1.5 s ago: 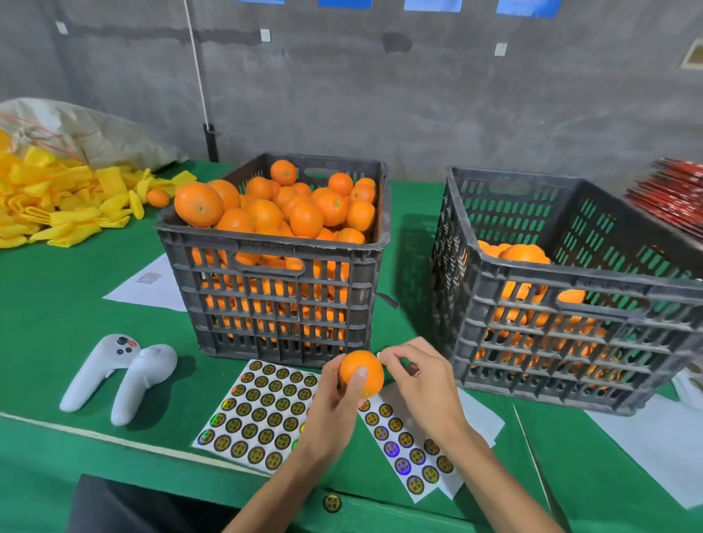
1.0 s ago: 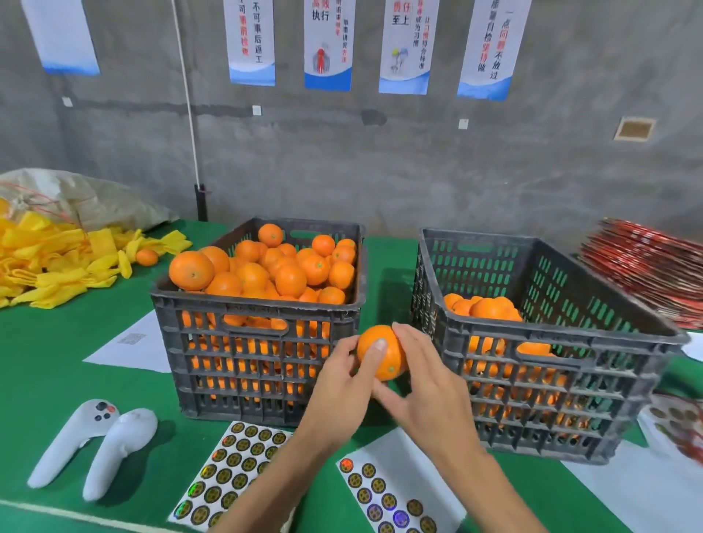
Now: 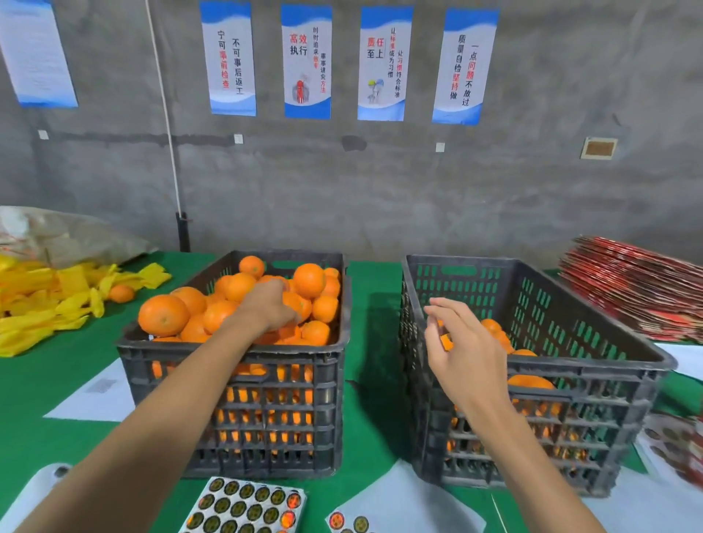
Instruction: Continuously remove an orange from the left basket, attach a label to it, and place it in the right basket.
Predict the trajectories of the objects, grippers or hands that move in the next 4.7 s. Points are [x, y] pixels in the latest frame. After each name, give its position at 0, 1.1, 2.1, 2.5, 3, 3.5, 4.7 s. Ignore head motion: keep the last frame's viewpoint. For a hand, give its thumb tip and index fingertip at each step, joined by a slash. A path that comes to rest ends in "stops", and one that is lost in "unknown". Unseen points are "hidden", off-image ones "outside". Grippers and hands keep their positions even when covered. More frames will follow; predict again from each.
orange: [290, 307] [331, 486] [331, 494] [332, 495] [334, 497] [335, 497] [340, 494]
partly used sticker sheet: [390, 511] [390, 511] [390, 511] [390, 511] outside outside outside
left hand: [298, 319]/[284, 292] [345, 477]/[338, 474] [347, 486]/[336, 476] [349, 487]/[334, 472] [352, 494]/[330, 470] [354, 496]/[331, 470] [359, 489]/[340, 466]
right hand: [433, 323]/[428, 311] outside/[354, 512] outside/[350, 509] [353, 524]/[348, 512] [353, 528]/[354, 503] outside/[364, 509] [369, 479]/[364, 484]

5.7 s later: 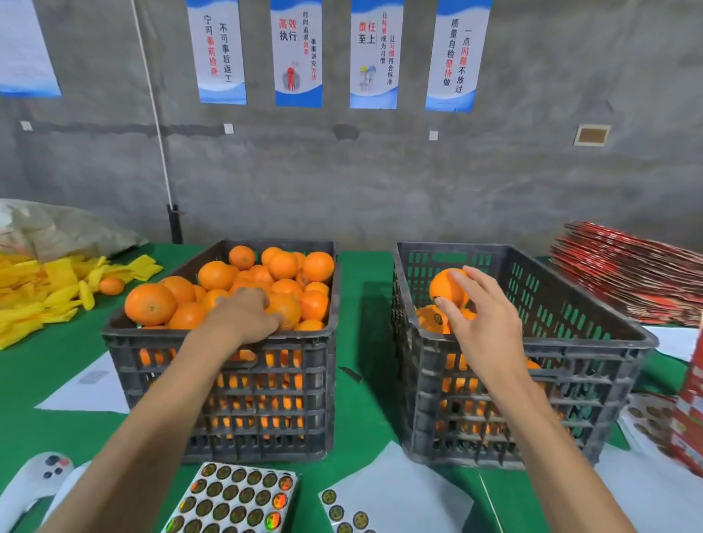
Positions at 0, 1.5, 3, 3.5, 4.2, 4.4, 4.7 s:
orange: [282, 311] [327, 473] [456, 295] hidden hidden hidden hidden
orange: hidden [282, 311] [286, 311] [314, 280] [355, 467] [350, 462] [356, 454]
partly used sticker sheet: [384, 500] [384, 500] [384, 500] [384, 500] [384, 500] outside [371, 530]
left hand: [281, 317]/[264, 304] [325, 463]/[318, 448] [293, 321]/[296, 292] [326, 287]/[300, 257] [368, 460]/[362, 462] [361, 452]/[357, 462] [367, 452]/[363, 454]
right hand: [442, 300]/[452, 275] [354, 529]/[354, 508] [463, 290]/[455, 286] [422, 310]/[412, 303] [376, 507]/[372, 489] outside/[363, 514] [356, 531]/[355, 514]

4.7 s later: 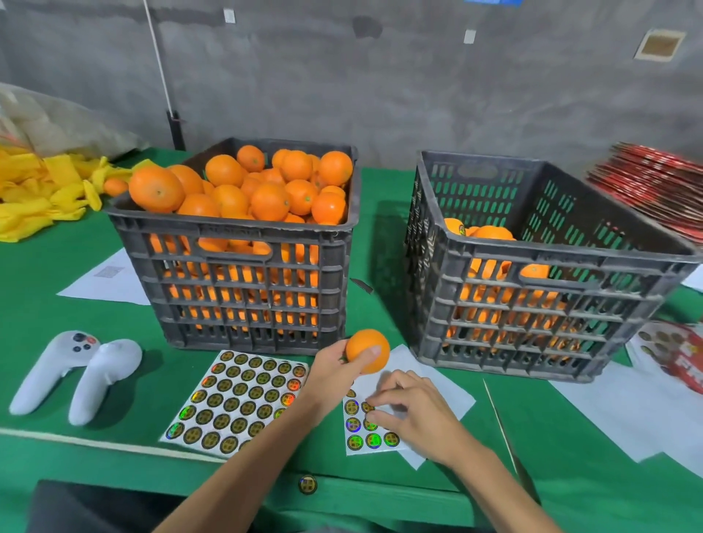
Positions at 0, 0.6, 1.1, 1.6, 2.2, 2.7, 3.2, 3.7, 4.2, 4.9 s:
orange: [367, 351] [381, 324] [373, 329] stops
partly used sticker sheet: [387, 404] [390, 365] [388, 368] [391, 370] stops
left hand: [378, 350]/[373, 353] [397, 332]/[382, 315] [376, 326]/[365, 314] stops
right hand: [364, 412]/[363, 400] [363, 368]/[369, 355] [365, 373]/[377, 367] [372, 367]/[379, 373] [370, 366]/[376, 373] [374, 370]/[373, 360] [373, 374]/[374, 369] [375, 374]/[381, 372] [374, 382]/[383, 377] [372, 372]/[379, 376]

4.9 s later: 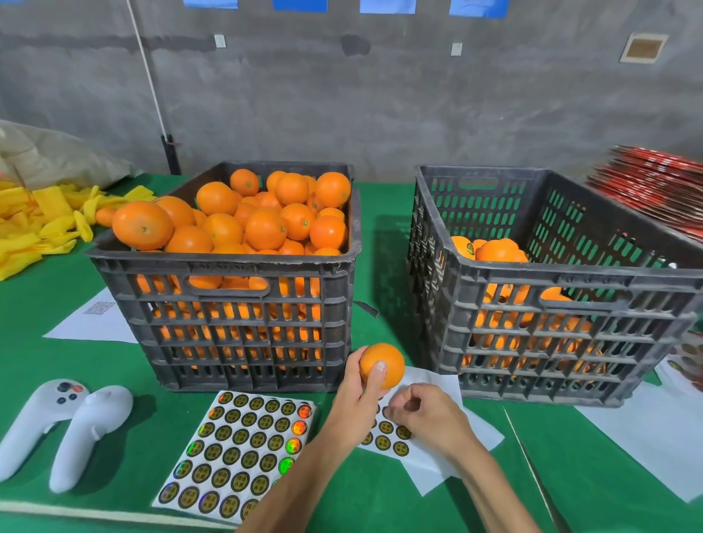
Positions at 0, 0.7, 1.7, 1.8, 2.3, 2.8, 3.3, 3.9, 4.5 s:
orange: [381, 366] [384, 345] hidden hidden hidden hidden hidden hidden hidden
orange: [266, 229] [266, 229] [270, 226] [279, 191] [379, 307] [368, 389] [366, 390] [374, 353] [502, 193]
partly used sticker sheet: [409, 418] [419, 412] [419, 412] [419, 412] [419, 412] [408, 410] [404, 411] [427, 425] [427, 425]
left hand: [384, 361]/[373, 346] [389, 342]/[382, 320] [294, 237]/[281, 203] [310, 203]/[284, 173] [379, 301]/[382, 291] [374, 380]/[377, 376] [372, 380]/[370, 372] [375, 337]/[386, 350] [339, 199]/[336, 186]
right hand: [383, 409]/[391, 413] [389, 357]/[404, 323] [523, 231]/[499, 213] [504, 225]/[488, 210] [387, 328]/[397, 282] [373, 437]/[379, 411] [379, 422]/[386, 438] [387, 369]/[392, 339] [476, 222]/[499, 171]

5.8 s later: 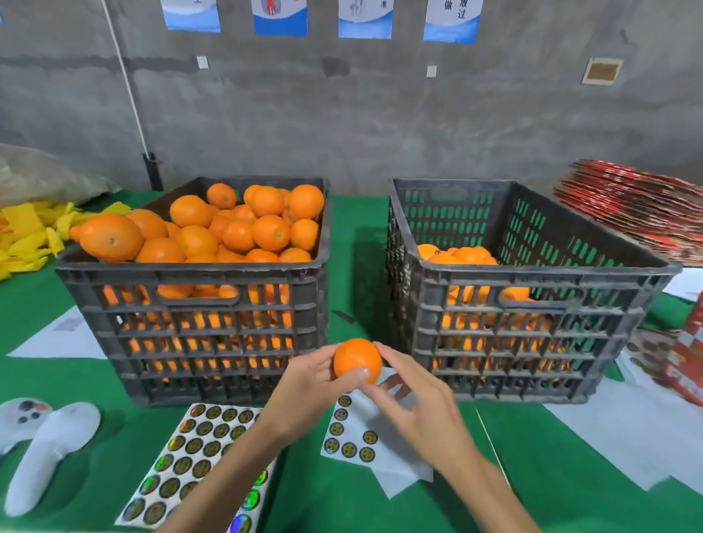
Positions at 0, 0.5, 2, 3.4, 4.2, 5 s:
orange: [357, 362] [343, 390] [446, 211] hidden hidden hidden
orange: hidden hidden hidden [348, 274] [333, 395] [334, 397]
left hand: [371, 374]/[369, 349] [352, 390]/[350, 391] [329, 194]/[325, 180] [366, 292]/[341, 243] [342, 393]/[337, 392] [339, 392]/[333, 384]
right hand: [366, 388]/[374, 344] [361, 452]/[361, 439] [437, 232]/[464, 177] [357, 306]/[371, 255] [336, 468]/[341, 441] [337, 468]/[341, 457]

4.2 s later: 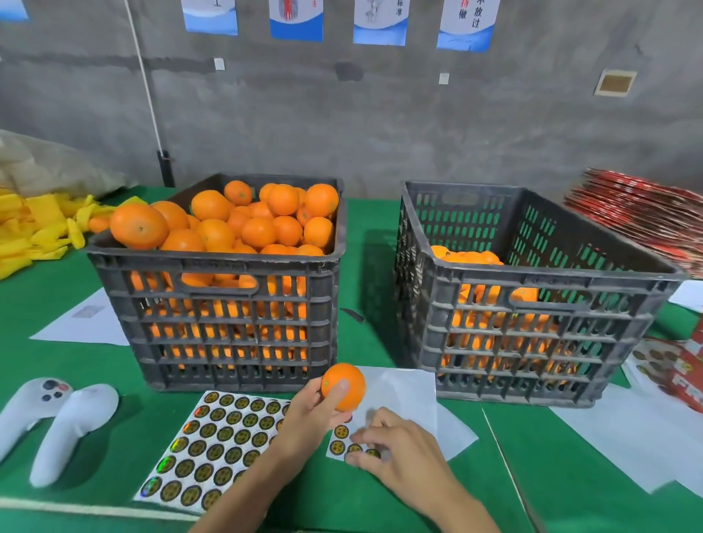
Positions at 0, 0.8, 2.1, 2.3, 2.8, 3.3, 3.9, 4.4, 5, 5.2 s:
round black and gold sticker: hidden hidden [355, 444] [355, 444] [354, 443] [354, 443] hidden hidden [350, 420] [349, 418]
left hand: [351, 385]/[346, 385] [349, 383]/[343, 377] [350, 392]/[343, 379] [351, 392]/[343, 379] [351, 392]/[341, 378] [352, 394]/[340, 378] [350, 393]/[340, 380] [340, 384]/[328, 366] [331, 380]/[333, 381] [332, 380]/[334, 382]
right hand: [344, 455]/[349, 432] [346, 455]/[349, 446] [353, 448]/[353, 441] [348, 448]/[353, 443] [347, 453]/[354, 449] [349, 447]/[352, 441] [352, 457]/[357, 450] [359, 415]/[365, 424] [350, 428]/[349, 413] [354, 424]/[354, 422]

